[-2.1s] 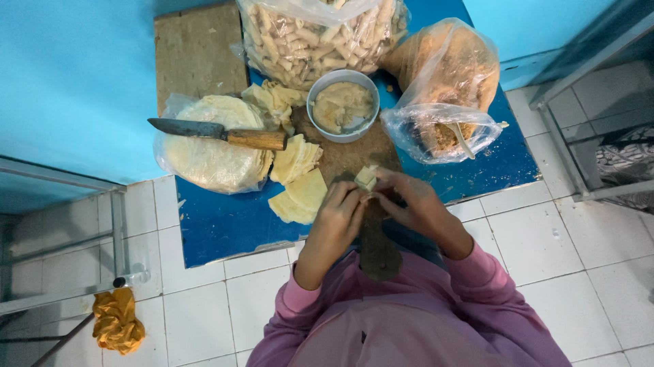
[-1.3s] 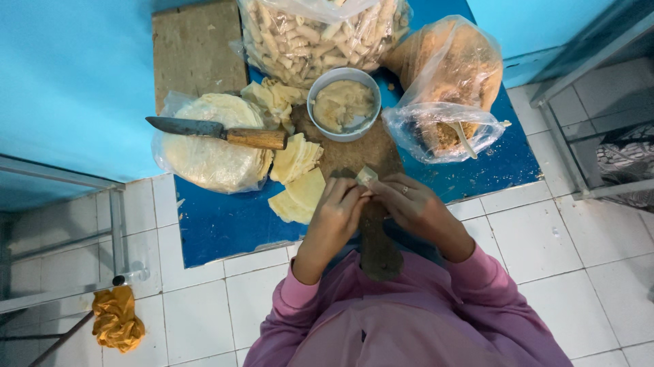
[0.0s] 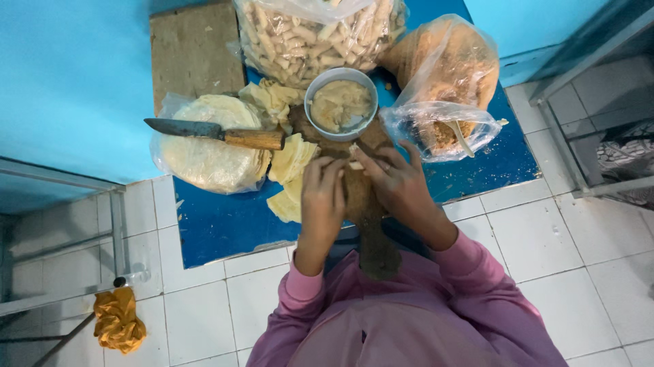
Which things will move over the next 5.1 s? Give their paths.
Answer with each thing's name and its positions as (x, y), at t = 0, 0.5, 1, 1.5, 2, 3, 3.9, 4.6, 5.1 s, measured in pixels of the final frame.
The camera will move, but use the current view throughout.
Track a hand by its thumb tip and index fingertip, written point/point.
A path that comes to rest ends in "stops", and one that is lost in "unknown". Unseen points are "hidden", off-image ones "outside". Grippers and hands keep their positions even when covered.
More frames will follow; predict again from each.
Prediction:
small rolled pastry wrapper: (355, 165) (381, 193) hidden hidden hidden hidden hidden hidden hidden
pale yellow pastry wrapper piece: hidden hidden hidden (340, 181) (361, 174) (411, 162) (361, 177) (360, 178) (372, 181)
pale yellow pastry wrapper piece: (309, 190) (309, 190) (314, 191) (337, 186) (360, 174) (349, 182) hidden hidden hidden
left hand: (339, 176)/(343, 162) (304, 188)/(291, 178) (297, 187)/(293, 181) (331, 177)/(324, 178) (361, 192)/(358, 180) (325, 190)/(323, 190) (358, 192)/(347, 177) (357, 192)/(346, 180) (356, 190)/(350, 186)
right hand: (375, 174)/(358, 150) (385, 182)/(346, 144) (359, 148)/(353, 126) (360, 157)/(359, 120) (369, 195)/(385, 156) (441, 146)/(468, 130) (368, 189)/(367, 163) (369, 190)/(368, 175) (362, 132)/(362, 124)

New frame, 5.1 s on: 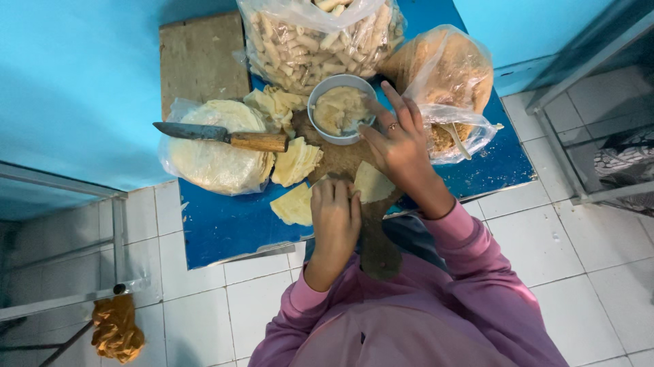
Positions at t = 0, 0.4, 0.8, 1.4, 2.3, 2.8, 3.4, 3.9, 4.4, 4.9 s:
pale yellow pastry wrapper piece: (372, 183) (375, 183) (393, 175) (372, 184) (371, 189) (374, 189) (372, 188) (367, 181) stops
small spoon: (458, 141) (458, 141) (456, 133) (458, 131) (387, 191) (472, 139) (455, 140) stops
left hand: (357, 193)/(351, 189) (359, 187)/(357, 181) (386, 173)/(383, 165) (359, 182)/(357, 172) (352, 195)/(347, 180) (358, 189)/(355, 177) (364, 198)/(364, 188) (364, 200)/(365, 191) (367, 206)/(366, 195) (361, 195)/(363, 190)
right hand: (362, 137)/(362, 128) (448, 149)/(464, 136) (458, 135)/(472, 123) (481, 129)/(495, 126) (414, 203)/(420, 205) (475, 142)/(476, 134) (392, 192)/(395, 161) (377, 195)/(388, 164) (383, 205)/(375, 184) (380, 192)/(376, 164)

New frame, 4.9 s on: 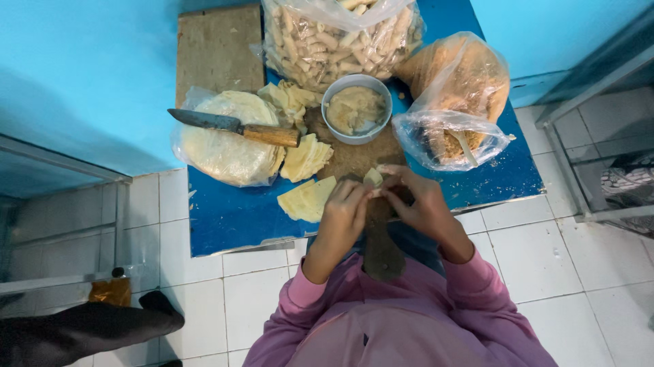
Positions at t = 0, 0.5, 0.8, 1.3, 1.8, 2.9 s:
pale yellow pastry wrapper piece: (373, 179) (372, 180) (373, 176) (371, 178) (369, 166) hidden
left hand: (367, 197)/(369, 191) (369, 200)/(371, 190) (367, 190)/(371, 183) (365, 183)/(367, 176) (356, 173)/(359, 158) (320, 193)/(312, 178)
right hand: (385, 194)/(384, 166) (382, 198)/(380, 175) (382, 190)/(376, 161) (381, 187)/(374, 162) (378, 173)/(372, 148) (374, 144)/(366, 126)

